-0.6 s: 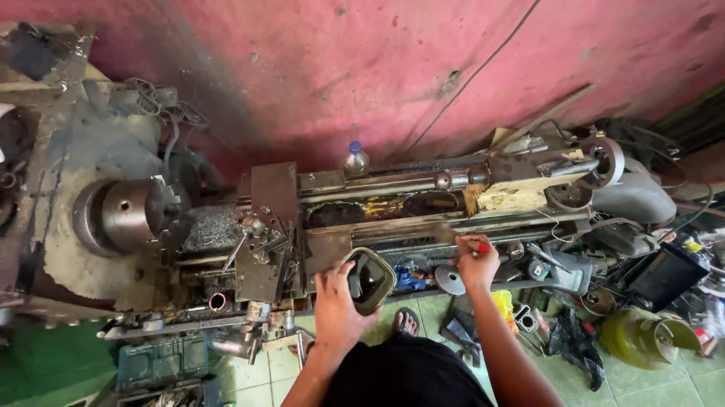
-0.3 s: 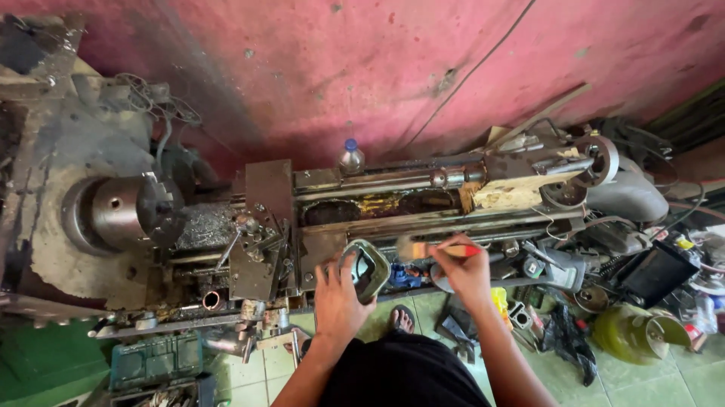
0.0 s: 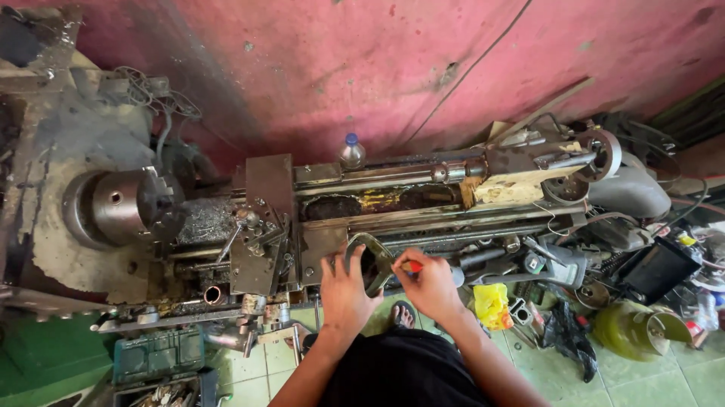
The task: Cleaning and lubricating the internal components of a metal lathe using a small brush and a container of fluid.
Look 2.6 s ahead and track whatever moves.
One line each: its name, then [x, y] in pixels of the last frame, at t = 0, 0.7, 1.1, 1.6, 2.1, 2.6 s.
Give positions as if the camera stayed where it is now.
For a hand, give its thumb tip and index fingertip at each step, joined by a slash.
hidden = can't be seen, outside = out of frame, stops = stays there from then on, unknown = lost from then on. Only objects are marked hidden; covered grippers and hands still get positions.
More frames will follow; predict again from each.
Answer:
small square container of dark fluid: [370, 263] [355, 274] [339, 283] [335, 287] [344, 290] [351, 283]
small red-handled paintbrush: [404, 267] [409, 251] [390, 214] [442, 211] [363, 216] [447, 209]
left hand: [387, 295]/[358, 247] [373, 299]/[335, 259] [360, 306]/[318, 268] [356, 311]/[314, 272] [366, 313]/[324, 275] [371, 310]/[333, 270]
right hand: [397, 267]/[396, 270] [403, 253]/[408, 253] [384, 212]/[389, 213] [447, 221]/[444, 209] [361, 220]/[358, 217] [447, 212]/[445, 209]

